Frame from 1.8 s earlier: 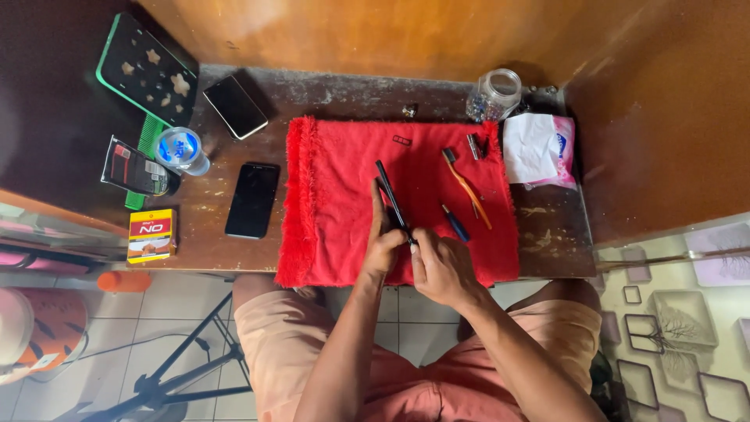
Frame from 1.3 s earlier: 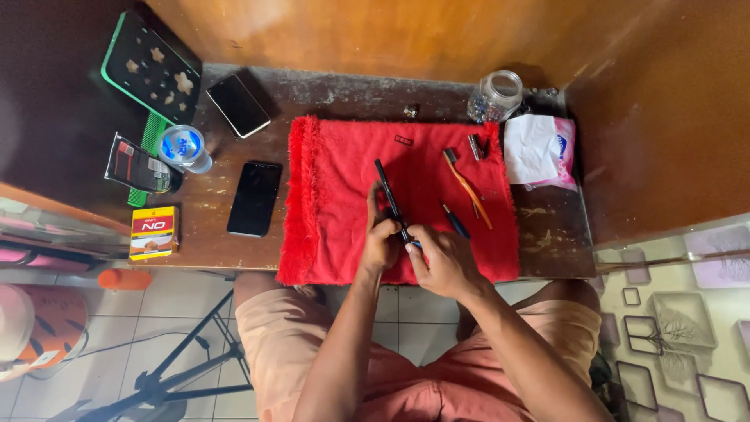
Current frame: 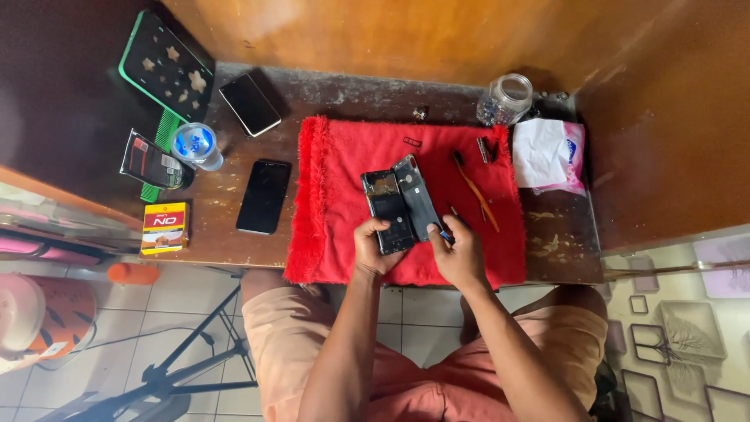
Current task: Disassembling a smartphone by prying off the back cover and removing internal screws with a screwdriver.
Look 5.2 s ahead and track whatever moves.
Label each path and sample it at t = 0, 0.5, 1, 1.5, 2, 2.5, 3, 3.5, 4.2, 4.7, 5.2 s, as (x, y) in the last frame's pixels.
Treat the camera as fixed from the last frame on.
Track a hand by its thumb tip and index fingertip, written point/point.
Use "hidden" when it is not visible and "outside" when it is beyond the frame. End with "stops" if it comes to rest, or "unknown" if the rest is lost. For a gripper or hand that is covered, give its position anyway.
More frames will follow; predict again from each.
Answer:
black smartphone body: (388, 212) (394, 213) (392, 205) (391, 206) (391, 208) (391, 209) (392, 208) (388, 205) (377, 213) (384, 210) (413, 219)
dark phone back cover: (417, 197) (425, 200) (422, 191) (423, 189) (426, 191) (431, 194) (433, 194) (416, 195) (363, 136) (364, 147) (364, 147)
black phone battery: (390, 219) (397, 220) hidden hidden hidden hidden hidden (394, 211) (381, 219) (388, 216) (413, 231)
small blue pry tool: (445, 234) (456, 233) (395, 214) (392, 202) (388, 201) (387, 204) (393, 201) (447, 229) (402, 144) (449, 176) (434, 205)
left hand: (392, 222)/(402, 207) (399, 222)/(408, 214) (416, 246)/(413, 221) (419, 242)/(414, 218) (419, 240)/(414, 218) (418, 238)/(413, 217) (419, 238)/(415, 217) (410, 237)/(405, 219) (390, 220)/(398, 201) (346, 197)/(405, 188) (411, 213)/(419, 225)
right hand: (432, 229)/(435, 224) (437, 221)/(452, 206) (400, 217)/(387, 207) (398, 207)/(397, 199) (394, 204)/(390, 198) (392, 206)/(388, 201) (395, 204)/(392, 199) (435, 225)/(440, 226) (387, 148)/(394, 158) (430, 167)/(437, 165) (428, 203)/(430, 200)

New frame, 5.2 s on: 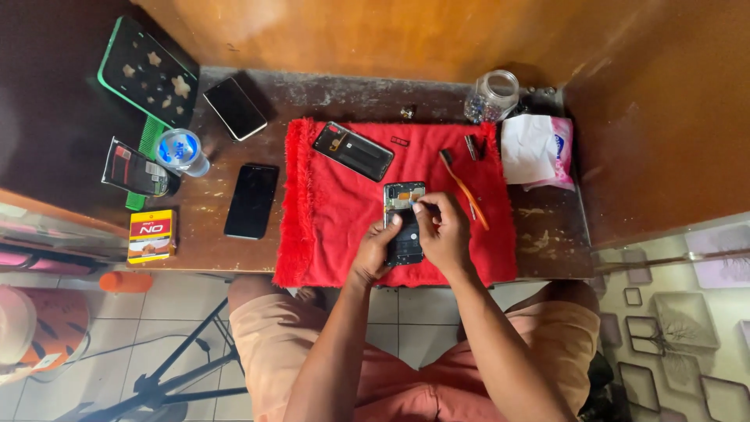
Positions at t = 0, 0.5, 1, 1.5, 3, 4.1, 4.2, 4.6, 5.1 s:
black smartphone body: (404, 222) (411, 226) (413, 224) (414, 228) (414, 229) (416, 233) (416, 234) (403, 218) (400, 215)
black phone battery: (404, 233) (410, 237) (412, 234) (414, 239) (412, 242) (415, 245) (416, 245) (406, 228) (403, 224)
small blue pry tool: (424, 206) (440, 217) (449, 212) (444, 215) (425, 213) (429, 216) (428, 217) (440, 202) (429, 204)
left hand: (402, 215)/(410, 227) (421, 225)/(420, 224) (426, 219)/(426, 221) (424, 217)/(425, 228) (426, 226)/(426, 233) (427, 235)/(427, 241) (428, 235)/(427, 240) (411, 213)/(411, 214) (410, 214)/(408, 210)
right hand: (418, 205)/(420, 202) (427, 216)/(433, 214) (441, 211)/(440, 206) (433, 212)/(434, 208) (418, 214)/(417, 210) (419, 221)/(422, 215) (419, 221)/(422, 215) (431, 204)/(429, 195) (426, 205)/(422, 198)

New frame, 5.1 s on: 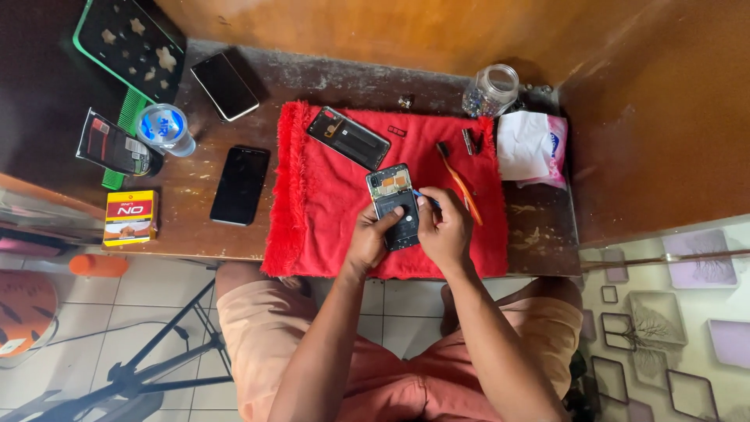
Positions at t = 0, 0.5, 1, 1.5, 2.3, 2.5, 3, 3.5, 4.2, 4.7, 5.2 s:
small blue pry tool: (425, 198) (420, 198) (421, 204) (412, 206) (395, 208) (393, 206) (383, 212) hidden hidden hidden (403, 247)
left hand: (405, 207)/(404, 203) (409, 209)/(406, 203) (410, 212)/(407, 204) (404, 209)/(400, 199) (364, 187)/(391, 184) (364, 187)/(393, 185) (367, 190)/(395, 186) (365, 188)/(394, 182) (367, 190)/(383, 168) (362, 193)/(376, 169) (348, 195)/(392, 181)
right hand: (423, 199)/(419, 192) (417, 194)/(414, 190) (415, 200)/(416, 201) (416, 216)/(417, 216) (392, 208)/(390, 201) (389, 205)/(387, 200) (389, 207)/(386, 208) (389, 218)/(384, 216) (389, 229)/(384, 225) (399, 250)/(397, 253) (395, 247)/(404, 239)

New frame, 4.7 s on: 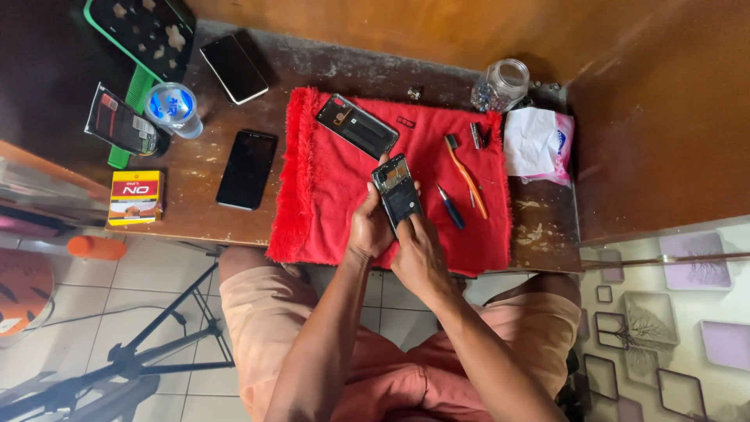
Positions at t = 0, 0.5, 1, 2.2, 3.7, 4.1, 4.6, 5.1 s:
black smartphone body: (400, 195) (395, 197) (390, 197) (383, 197) (392, 200) stops
black phone battery: (403, 203) (401, 204) (398, 203) (393, 204) (402, 208) (403, 209) (408, 219) (428, 210)
small blue pry tool: hidden (408, 237) hidden (410, 238) (434, 218) (435, 219) (450, 212) (468, 205)
left hand: (372, 181)/(386, 158) (357, 183)/(401, 171) (391, 192)/(398, 179) (396, 210)/(384, 164) (399, 199)/(409, 173) (405, 185)/(414, 175) (415, 195)/(405, 187) (416, 192)/(409, 181)
right hand: (406, 239)/(403, 243) (401, 237)/(409, 230) (402, 239)/(402, 236) (402, 239)/(407, 231) (429, 222)/(430, 215) (428, 219)/(430, 215) (416, 225)/(423, 213) (431, 208)/(443, 213)

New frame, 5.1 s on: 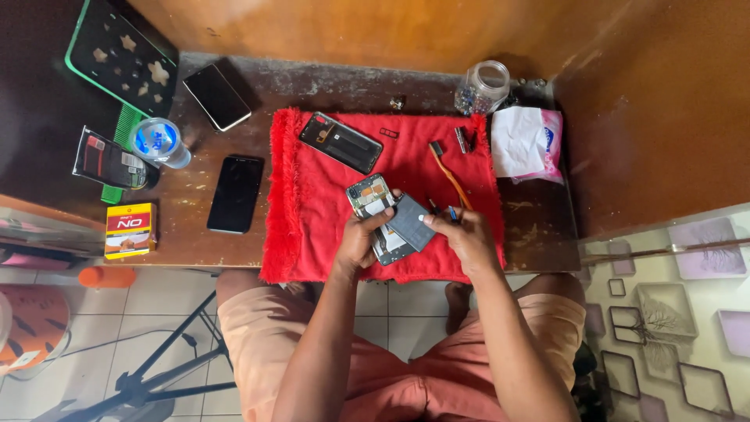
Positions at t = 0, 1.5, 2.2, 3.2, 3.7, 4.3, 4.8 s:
black smartphone body: (380, 219) (382, 214) (382, 216) (383, 216) (370, 207) (374, 205) (377, 223)
black phone battery: (411, 223) (347, 143) stops
small blue pry tool: (452, 213) (450, 181) (441, 216) (447, 216) (457, 210) hidden hidden
blue-handled screwdriver: (435, 207) (435, 207) (435, 207) (435, 207) (435, 207) (426, 227) (427, 219)
left hand: (400, 205)/(393, 194) (331, 197)/(394, 184) (327, 197)/(384, 191) (400, 228)/(391, 205) (377, 205)/(366, 172) (371, 204)/(366, 184) (379, 203)/(377, 187)
right hand: (415, 219)/(428, 224) (456, 186)/(454, 183) (435, 213)/(434, 211) (445, 225)/(439, 208) (460, 218)/(469, 205) (402, 221)/(410, 220) (431, 229)/(435, 216)

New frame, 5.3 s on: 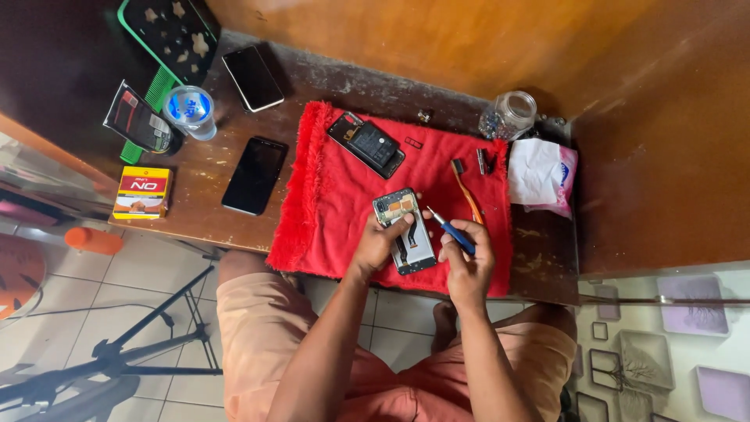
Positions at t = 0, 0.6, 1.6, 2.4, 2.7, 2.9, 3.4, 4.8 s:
blue-handled screwdriver: (455, 233) (458, 223) (448, 218) (436, 215) (436, 215) (437, 213) (438, 215) (442, 216)
left hand: (421, 211)/(420, 203) (425, 217)/(424, 215) (429, 223)/(425, 218) stops
right hand: (447, 238)/(456, 224) (453, 222)/(448, 214) (439, 215)/(439, 210) (441, 210)/(440, 207) (447, 210)/(443, 202) (444, 211)/(445, 201) (442, 214)/(441, 202) (434, 215)/(440, 202)

